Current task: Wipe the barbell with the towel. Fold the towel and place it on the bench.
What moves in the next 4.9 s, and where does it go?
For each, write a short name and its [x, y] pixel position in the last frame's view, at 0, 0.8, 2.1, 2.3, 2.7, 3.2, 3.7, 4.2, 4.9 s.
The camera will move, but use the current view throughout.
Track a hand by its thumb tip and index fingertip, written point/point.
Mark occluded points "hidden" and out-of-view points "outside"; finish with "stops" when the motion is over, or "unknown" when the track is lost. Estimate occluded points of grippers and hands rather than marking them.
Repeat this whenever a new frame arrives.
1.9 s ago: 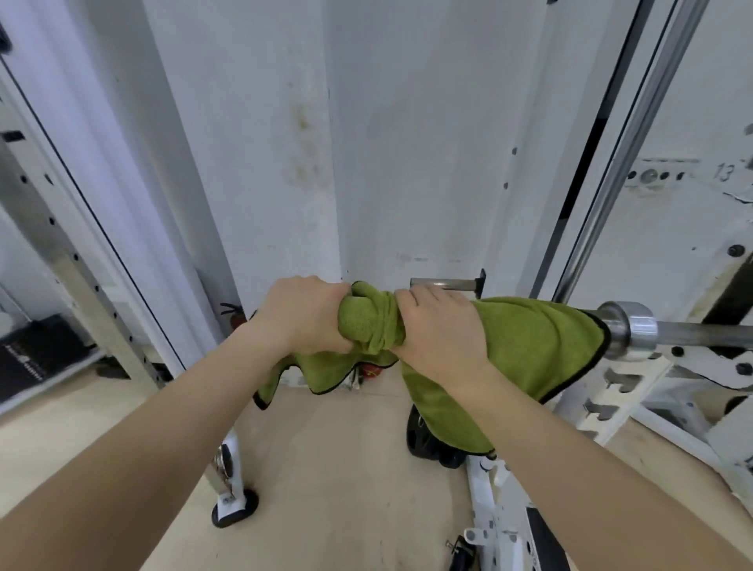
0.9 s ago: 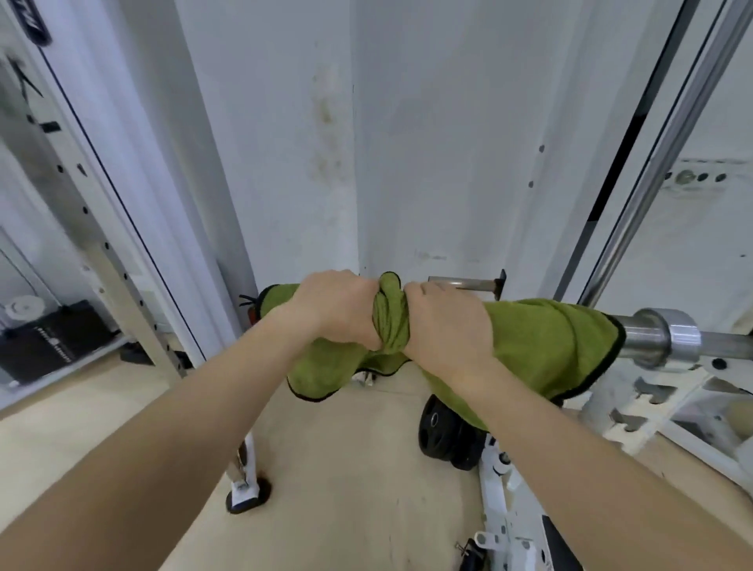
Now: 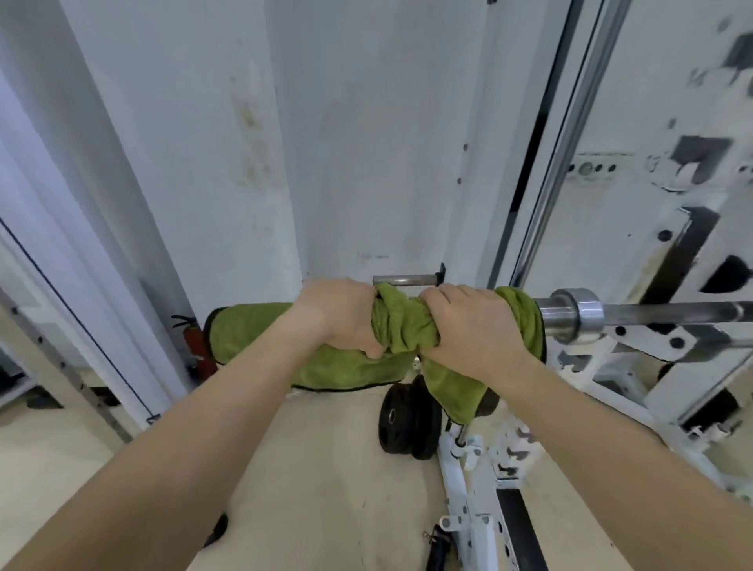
green and gray towel: [398, 332] [309, 341] [325, 366] [324, 368] [315, 372] [314, 374] [325, 376] [293, 372] outside
left hand: [379, 352]/[367, 321] [298, 343]/[283, 320] [216, 349]/[230, 320] [237, 349]/[235, 316] [237, 352]/[233, 314] [218, 346]/[227, 326] [222, 319]/[231, 315] [202, 311]/[218, 274] outside/[440, 524]
right hand: [420, 339]/[430, 311] [296, 346]/[298, 271] [249, 359]/[279, 320] [247, 356]/[279, 320] [246, 357]/[278, 319] [251, 359]/[279, 319] [254, 356]/[279, 318] [316, 347]/[343, 282] [440, 513]/[405, 499]

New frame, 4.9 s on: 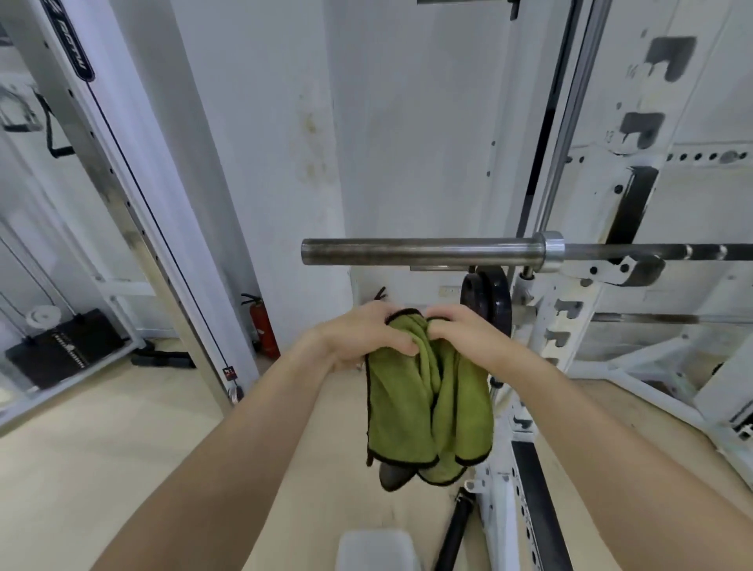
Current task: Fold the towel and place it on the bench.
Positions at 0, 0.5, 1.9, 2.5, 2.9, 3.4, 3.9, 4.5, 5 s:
green and gray towel: [428, 398] [454, 403] [378, 423] [408, 510] [362, 497] [395, 497] [401, 450] [372, 440] [362, 480]
left hand: [413, 354]/[422, 340] [355, 416]/[349, 434] [363, 359]/[368, 373] [362, 421]/[373, 430] [393, 410]/[391, 417] [401, 398]/[396, 416] [376, 440]/[368, 455] [298, 400]/[289, 386] [366, 388]/[370, 381]
right hand: [423, 335]/[403, 329] [483, 317]/[477, 328] [445, 436]/[455, 457] [424, 420]/[420, 417] [407, 417]/[394, 415] [418, 418]/[398, 402] [430, 354]/[418, 359] [476, 366]/[475, 382] [378, 392]/[372, 391]

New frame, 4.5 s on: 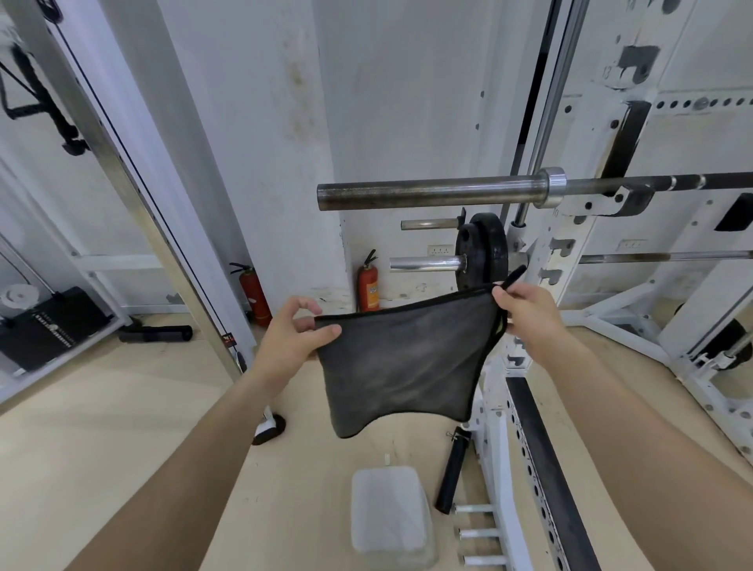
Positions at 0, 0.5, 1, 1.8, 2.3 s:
green and gray towel: [406, 359] [403, 389] [418, 406] [379, 465] [382, 499]
left hand: [337, 327]/[327, 316] [399, 311]/[402, 306] [394, 386]/[387, 373] [365, 491]/[370, 488] [367, 506]/[368, 495]
right hand: [493, 290]/[492, 305] [412, 314]/[405, 315] [415, 350]/[416, 358] [403, 489]/[400, 484] [403, 496]/[400, 488]

